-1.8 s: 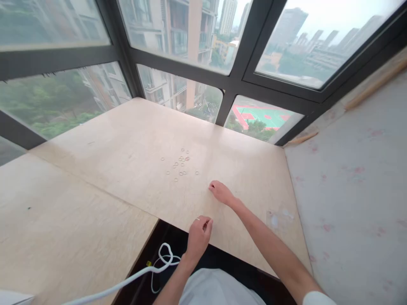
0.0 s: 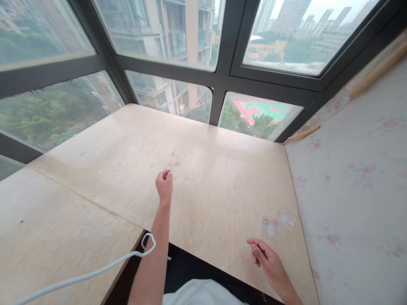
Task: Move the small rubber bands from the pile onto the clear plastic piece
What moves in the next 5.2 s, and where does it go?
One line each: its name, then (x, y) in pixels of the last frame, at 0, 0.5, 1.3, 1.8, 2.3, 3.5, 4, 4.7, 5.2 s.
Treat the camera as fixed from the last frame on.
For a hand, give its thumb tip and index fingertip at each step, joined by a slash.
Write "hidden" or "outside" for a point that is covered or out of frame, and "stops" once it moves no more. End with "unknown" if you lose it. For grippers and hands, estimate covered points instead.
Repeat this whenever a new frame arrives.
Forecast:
small red rubber band: (177, 164) (177, 164) (184, 161) (268, 205) (283, 220) hidden hidden hidden hidden
left hand: (169, 174)/(171, 170) (174, 162)/(177, 161) (184, 160)/(185, 162) (267, 203)/(265, 203) (281, 219)/(285, 219) (249, 256)/(252, 259) (215, 249)/(216, 256) (187, 238)/(189, 243) (193, 251)/(198, 248)
right hand: (252, 244)/(246, 243) (245, 248)/(240, 250) (245, 248)/(240, 251) (248, 254)/(240, 254) (253, 254)/(245, 249) (251, 250)/(242, 240) (215, 244)/(210, 235) (187, 236)/(182, 232) (197, 244)/(189, 237)

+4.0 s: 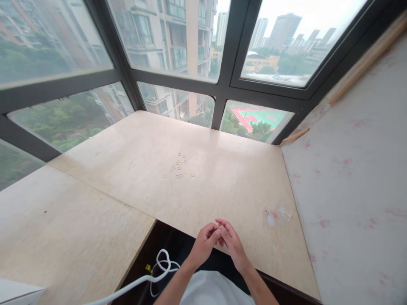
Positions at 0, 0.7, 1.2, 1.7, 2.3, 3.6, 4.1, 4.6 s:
small rubber band: (177, 177) (177, 177) (177, 177) (177, 177) (177, 177) (280, 214) (278, 212) (280, 215)
left hand: (222, 229)/(223, 236) (197, 220)/(199, 226) (203, 229)/(207, 230) (199, 232)/(199, 236) (188, 227)/(192, 229) (223, 223)/(223, 226) (210, 217)/(209, 218) (205, 205)/(205, 206)
right hand: (221, 226)/(216, 221) (197, 219)/(191, 218) (207, 223)/(199, 221) (201, 204)/(196, 206) (174, 178)/(176, 175) (282, 215)/(282, 218) (280, 213)/(278, 215) (281, 214)/(277, 215)

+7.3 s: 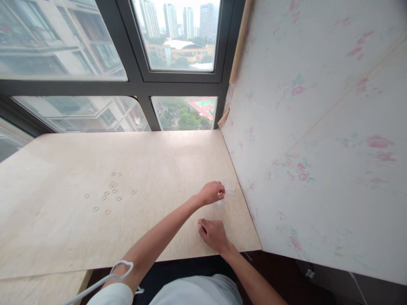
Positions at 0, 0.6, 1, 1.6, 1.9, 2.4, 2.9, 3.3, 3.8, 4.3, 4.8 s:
small rubber band: (113, 174) (113, 174) (113, 174) (113, 174) (113, 174) (113, 174) (114, 176) (114, 178) (128, 177) (217, 195) (225, 196)
left hand: (223, 195)/(224, 196) (223, 196)/(222, 196) (223, 195)/(224, 194) (176, 204)/(179, 210) (159, 223)/(161, 231) (130, 234)/(137, 237) (126, 235)/(136, 235) (129, 236)/(138, 235) (131, 234)/(139, 233) (139, 230)/(142, 229) (142, 230)/(144, 228)
right hand: (203, 225)/(200, 226) (203, 225)/(199, 225) (203, 225)/(199, 224) (202, 224)/(197, 227) (179, 218)/(175, 227) (118, 182)/(123, 180) (110, 181)/(112, 176) (108, 182)/(110, 178) (120, 179)/(128, 179) (215, 193)/(219, 196) (224, 196)/(226, 196)

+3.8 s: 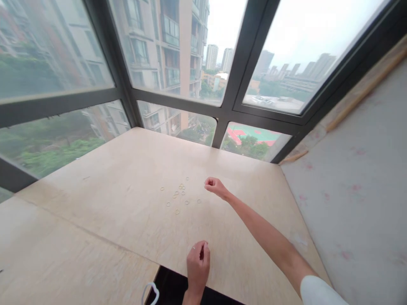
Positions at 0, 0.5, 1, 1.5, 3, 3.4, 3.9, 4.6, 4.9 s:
small rubber band: (205, 185) (300, 243) (307, 248) hidden hidden hidden hidden hidden hidden
small green rubber band: (169, 204) (169, 204) (169, 204) (169, 204) (172, 207) (193, 205) (279, 235) (288, 244) hidden
left hand: (206, 245)/(209, 247) (210, 243)/(209, 243) (213, 244)/(210, 243) (213, 241)/(211, 241) (172, 208)/(173, 209) (195, 204)/(194, 207) (280, 238)/(279, 239) (288, 246)/(290, 248) (266, 237)/(268, 239)
right hand: (203, 186)/(206, 187) (301, 240)/(302, 245) (311, 248)/(308, 249) (268, 271)/(260, 266) (263, 285)/(258, 288) (264, 286)/(259, 289) (265, 282)/(260, 288) (266, 285)/(261, 291) (268, 279)/(264, 287)

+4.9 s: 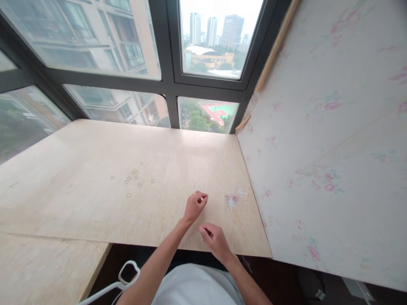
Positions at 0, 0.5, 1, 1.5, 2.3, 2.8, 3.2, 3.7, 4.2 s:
small rubber band: (153, 180) (153, 180) (151, 183) (155, 184) (232, 201) (231, 201) hidden hidden hidden
left hand: (206, 197)/(208, 198) (183, 205)/(186, 206) (182, 207)/(185, 207) (182, 205)/(185, 206) (184, 206)/(185, 206) (184, 206)/(185, 206) (183, 206)/(185, 207) (182, 206)/(185, 207) (134, 189)/(134, 186)
right hand: (201, 227)/(199, 234) (175, 194)/(173, 196) (149, 185)/(151, 181) (153, 185)/(156, 185) (231, 203)/(230, 204) (231, 202)/(230, 204) (215, 218)/(213, 219) (197, 221)/(196, 223) (197, 219)/(197, 220)

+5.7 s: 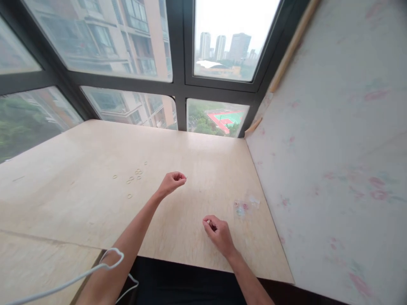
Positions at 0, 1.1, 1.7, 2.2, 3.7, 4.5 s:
small rubber band: (186, 180) (241, 209) hidden hidden hidden hidden
small rubber band: (139, 178) (139, 178) (139, 178) (139, 178) (204, 187) hidden
left hand: (186, 180)/(185, 181) (238, 212)/(241, 213) (202, 198)/(202, 201) (178, 204)/(179, 207) (176, 199)/(177, 202) (178, 199)/(178, 201)
right hand: (206, 222)/(204, 225) (208, 222)/(212, 229) (207, 223)/(205, 224) (163, 189)/(163, 191) (203, 189)/(204, 191) (235, 222)/(232, 222)

